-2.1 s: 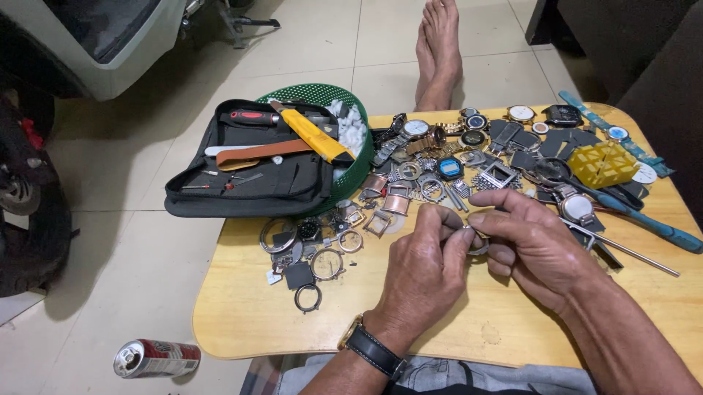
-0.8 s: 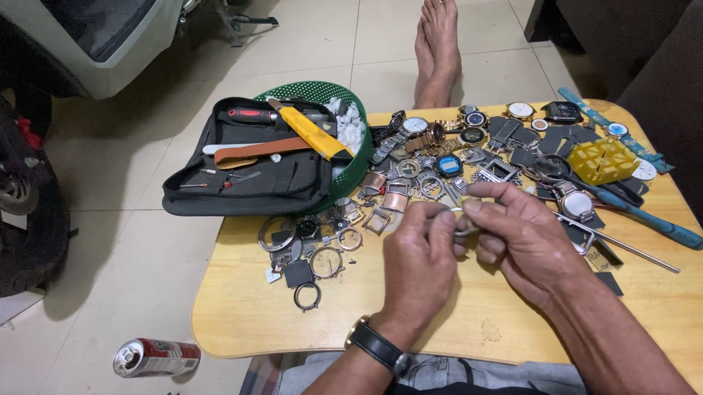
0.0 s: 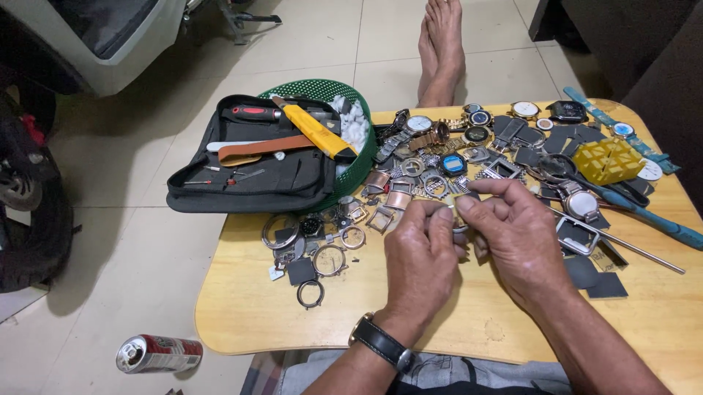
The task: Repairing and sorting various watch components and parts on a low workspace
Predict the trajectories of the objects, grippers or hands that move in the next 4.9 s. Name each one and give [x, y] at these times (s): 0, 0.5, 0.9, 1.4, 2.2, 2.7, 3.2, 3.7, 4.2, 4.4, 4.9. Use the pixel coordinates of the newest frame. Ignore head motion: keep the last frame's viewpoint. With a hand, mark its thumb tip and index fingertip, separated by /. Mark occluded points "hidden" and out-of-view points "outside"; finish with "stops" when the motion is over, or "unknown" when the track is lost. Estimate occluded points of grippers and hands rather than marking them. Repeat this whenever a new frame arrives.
left hand: [450, 216]/[453, 215] [444, 211]/[456, 215] [442, 214]/[445, 202] [453, 219]/[454, 217] [447, 215]/[450, 204] [456, 223]/[457, 204] [453, 217]/[458, 202] [443, 215]/[445, 206] [442, 213]/[444, 204] [452, 217]/[454, 210] [445, 212]/[443, 205]
right hand: [468, 207]/[470, 187] [465, 198]/[480, 180] [470, 201]/[485, 180] [472, 204]/[485, 183] [465, 213]/[477, 183] [476, 199]/[478, 184] [469, 203]/[472, 182] [462, 210]/[471, 190] [456, 218]/[461, 196] [467, 201]/[463, 179] [466, 206]/[474, 185]

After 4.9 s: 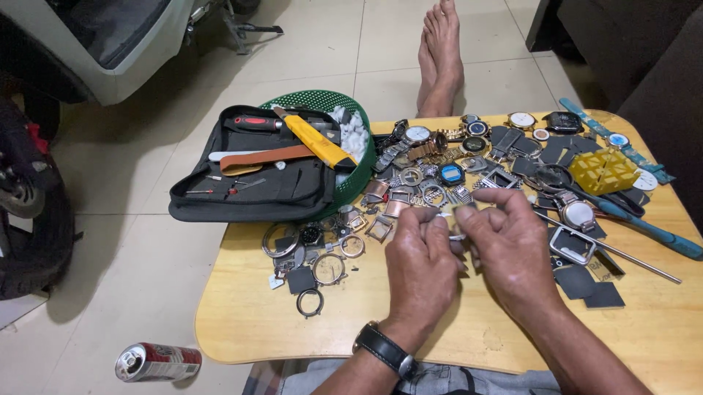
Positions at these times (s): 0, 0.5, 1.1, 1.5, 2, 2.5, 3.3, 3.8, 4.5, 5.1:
silver round watch case: [453, 227] [457, 235] [463, 239] [459, 238] [466, 240] [467, 242] [462, 237] stops
left hand: [444, 222]/[442, 214] [449, 230]/[448, 219] [452, 231]/[445, 227] [450, 230]/[443, 223] [454, 232]/[448, 225] [457, 232]/[451, 226] [452, 231]/[454, 223] [454, 229]/[454, 226] stops

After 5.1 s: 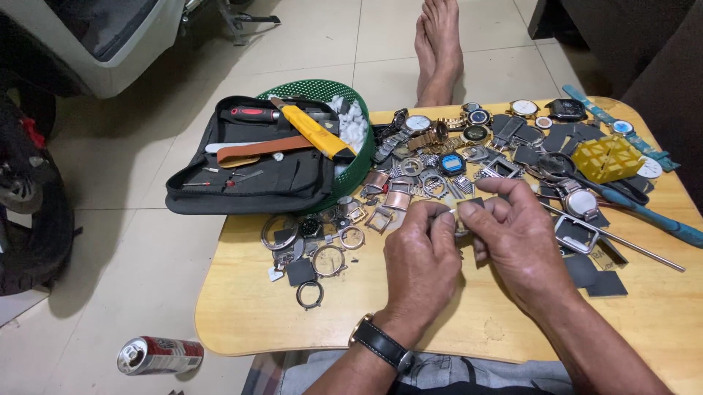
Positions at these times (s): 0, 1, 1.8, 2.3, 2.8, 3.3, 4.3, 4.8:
left hand: [447, 220]/[449, 218] [445, 218]/[446, 215] [446, 217]/[449, 213] [461, 226]/[459, 205] [444, 215]/[450, 212] [449, 219]/[454, 199] [446, 217]/[449, 205] [453, 219]/[454, 213]
right hand: [466, 212]/[476, 185] [467, 210]/[477, 186] [467, 211]/[477, 185] [477, 198]/[487, 183] [466, 213]/[475, 190] [469, 207]/[477, 181] [470, 212]/[477, 189] [475, 203]/[481, 184]

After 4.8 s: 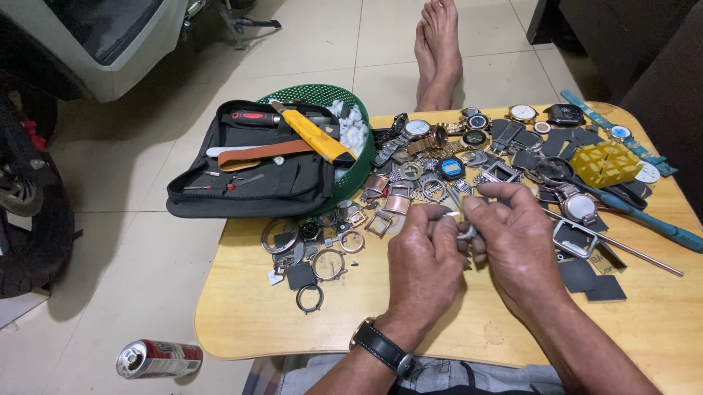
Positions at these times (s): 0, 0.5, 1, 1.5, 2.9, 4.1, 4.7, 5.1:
left hand: [451, 224]/[452, 217] [442, 218]/[443, 210] [453, 224]/[455, 216] [456, 229]/[447, 222] [442, 218]/[436, 210] [446, 222]/[446, 218] [446, 222]/[444, 217] [448, 223]/[451, 220]

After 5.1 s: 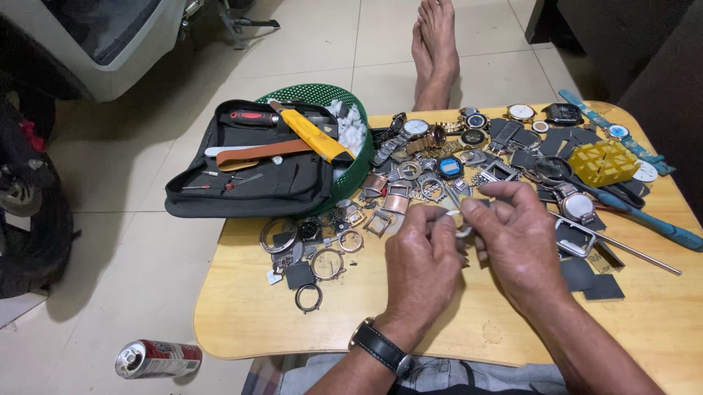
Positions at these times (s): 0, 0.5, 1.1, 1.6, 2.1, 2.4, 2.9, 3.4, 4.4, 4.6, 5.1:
left hand: [448, 224]/[451, 220] [443, 222]/[449, 213] [448, 225]/[452, 213] [457, 228]/[462, 221] [449, 226]/[452, 218] [443, 222]/[443, 212] [445, 222]/[447, 208] [449, 222]/[446, 216] [456, 224]/[453, 226] [449, 224]/[444, 204] [442, 222]/[443, 213]

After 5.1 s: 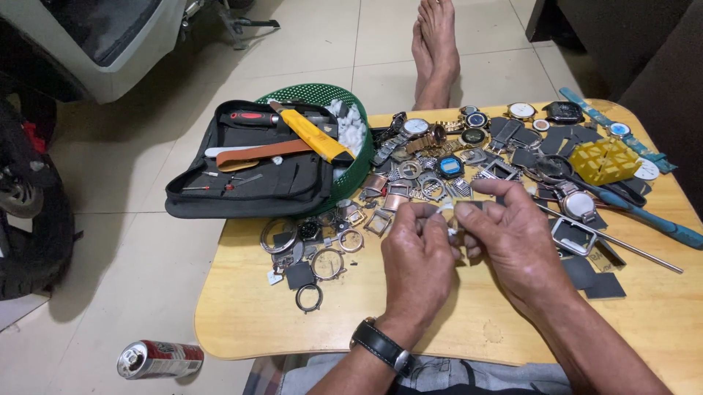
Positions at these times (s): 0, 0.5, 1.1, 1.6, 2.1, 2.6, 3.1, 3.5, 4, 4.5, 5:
silver round watch case: [449, 222] [454, 223] [452, 222] [446, 221] [462, 227] [457, 227] [465, 230] [446, 223] [458, 226] [446, 223] [460, 222]
left hand: [441, 222]/[442, 212] [445, 223]/[446, 210] [440, 223]/[444, 207] [432, 217]/[435, 203] [450, 225]/[451, 217] [446, 225]/[450, 218] [452, 225]/[458, 219] [438, 217]/[438, 208] [450, 223]/[452, 215] [439, 214]/[438, 206] [452, 221]/[453, 204]

